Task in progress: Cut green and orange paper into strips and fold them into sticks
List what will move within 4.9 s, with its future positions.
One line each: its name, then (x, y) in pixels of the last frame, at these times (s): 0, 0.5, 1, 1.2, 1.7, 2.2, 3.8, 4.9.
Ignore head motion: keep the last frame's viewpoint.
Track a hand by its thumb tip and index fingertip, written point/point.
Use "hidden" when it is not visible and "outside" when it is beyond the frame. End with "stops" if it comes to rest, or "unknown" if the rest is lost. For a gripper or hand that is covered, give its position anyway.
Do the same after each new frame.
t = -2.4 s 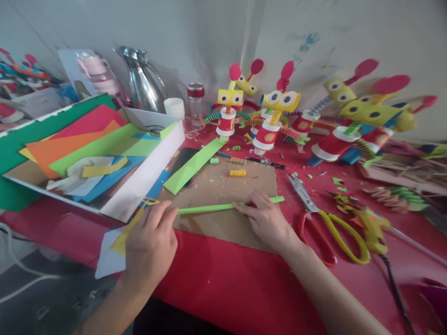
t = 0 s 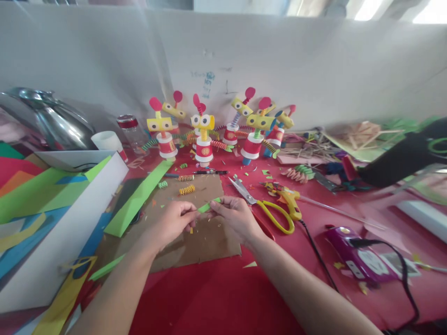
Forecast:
narrow folded green paper strip: (198, 210) (197, 212) (196, 212) (197, 211) (191, 205) (217, 210) (200, 233) (199, 234)
yellow paper scrap with cut-out holes: (64, 300) (64, 300) (64, 300) (64, 300) (64, 300) (64, 300) outside hidden
left hand: (200, 212)/(196, 223) (199, 211)/(197, 222) (200, 212)/(196, 224) (199, 211)/(197, 221) (191, 206)/(191, 216) (181, 251)/(185, 257) outside outside
right hand: (209, 201)/(210, 210) (206, 206)/(208, 208) (208, 205)/(208, 208) (211, 200)/(213, 205) (236, 180)/(237, 184) (223, 192)/(229, 195) (204, 208)/(208, 212) (203, 209)/(208, 213)

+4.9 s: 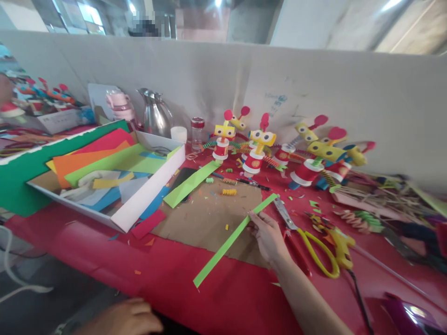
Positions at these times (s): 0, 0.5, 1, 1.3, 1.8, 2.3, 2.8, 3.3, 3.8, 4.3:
narrow folded green paper strip: (237, 232) (238, 232) (241, 225) (245, 215) (232, 213) (239, 214) (232, 211) (193, 216) stops
yellow hot glue gun: (339, 243) (339, 243) (339, 243) (339, 243) (339, 243) (339, 243) (339, 243) (339, 243) (341, 238) (345, 233)
right hand: (248, 212)/(249, 218) (247, 211)/(250, 220) (251, 209)/(251, 217) (253, 209)/(249, 216) (267, 203)/(266, 208) (246, 210)/(244, 216) (266, 202)/(264, 204) (268, 204)/(273, 201) (333, 240)/(341, 243) (334, 235)/(337, 237)

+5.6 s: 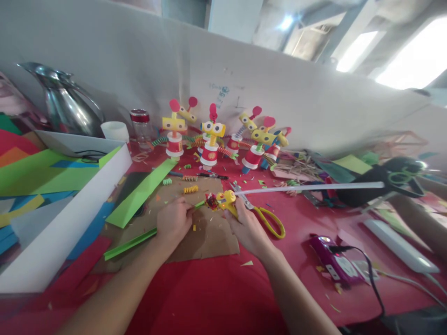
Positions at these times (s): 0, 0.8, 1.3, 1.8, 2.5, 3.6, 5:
narrow folded green paper strip: (154, 233) (154, 232) (153, 233) (150, 236) (151, 232) (201, 203) (196, 204)
yellow hot glue gun: (226, 199) (232, 193) (226, 196) (220, 201) hidden (279, 201) (279, 201)
left hand: (192, 207)/(193, 210) (192, 209)/(191, 214) (190, 210)/(192, 210) (184, 212)/(187, 213) (185, 212)/(187, 218) (199, 205)/(201, 209) (200, 207)/(198, 212)
right hand: (227, 212)/(229, 211) (232, 204)/(234, 198) (227, 209)/(228, 205) (221, 215)/(223, 211) unknown

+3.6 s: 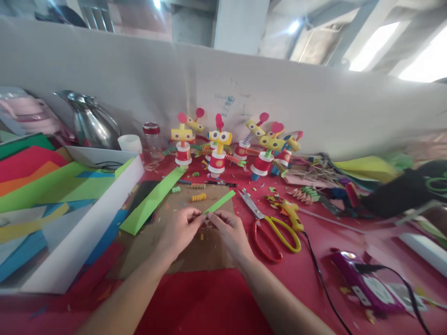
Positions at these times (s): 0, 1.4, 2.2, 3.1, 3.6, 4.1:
narrow folded green paper strip: (207, 212) (203, 214) (202, 247) (225, 249) (206, 206) (208, 221)
left hand: (206, 214)/(208, 218) (207, 217)/(205, 222) (209, 210)/(205, 212) (197, 204)/(197, 202) (179, 192)/(177, 193) (197, 219)/(203, 222)
right hand: (208, 213)/(208, 220) (260, 189)/(258, 194) (200, 227)/(197, 224) (208, 229)/(210, 242) (224, 216)/(219, 218) (219, 218)/(216, 220)

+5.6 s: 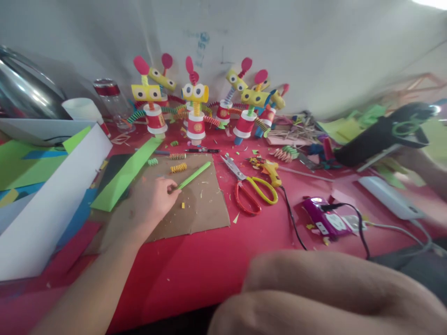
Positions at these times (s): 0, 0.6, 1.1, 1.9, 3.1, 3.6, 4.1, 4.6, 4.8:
narrow folded green paper strip: (180, 185) (180, 186) (176, 191) (168, 194) (175, 190) stops
yellow hot glue gun: (270, 169) (270, 165) (269, 156) (204, 170) (198, 175) (204, 167) (203, 167) (210, 160) (213, 158)
left hand: (179, 190)/(177, 188) (177, 191)/(178, 188) (175, 198)/(176, 190) (166, 198)/(169, 194) (173, 196)/(172, 194) stops

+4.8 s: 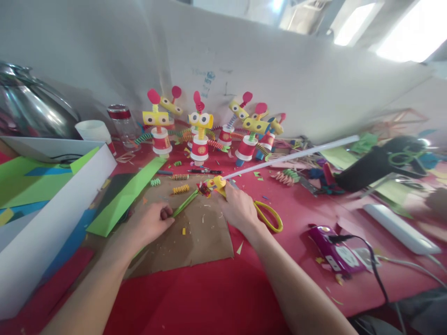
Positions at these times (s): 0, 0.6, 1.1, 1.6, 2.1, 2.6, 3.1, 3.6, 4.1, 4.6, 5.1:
narrow folded green paper strip: (175, 213) (176, 213) (176, 212) (175, 212) (183, 207) (196, 207) (194, 210) (187, 212) (182, 211) (189, 213) (185, 206)
yellow hot glue gun: (217, 184) (223, 180) (226, 177) (243, 172) (276, 185) (281, 198) stops
left hand: (173, 219)/(170, 218) (172, 219)/(169, 217) (173, 219)/(170, 218) (171, 217)/(169, 218) (180, 210)/(179, 214) (191, 217)/(191, 217) (189, 218)/(188, 221) (182, 219)/(182, 221) (176, 217)/(176, 219) (186, 216)/(188, 225) (176, 209)/(175, 216)
right hand: (215, 192)/(221, 192) (220, 187)/(225, 186) (223, 185)/(228, 184) (238, 178)/(242, 181) (258, 185)/(261, 183) (192, 211)/(193, 217) (198, 204)/(202, 211) (212, 193)/(214, 197) (234, 181)/(236, 181) (191, 209)/(191, 208) (245, 176)/(245, 180)

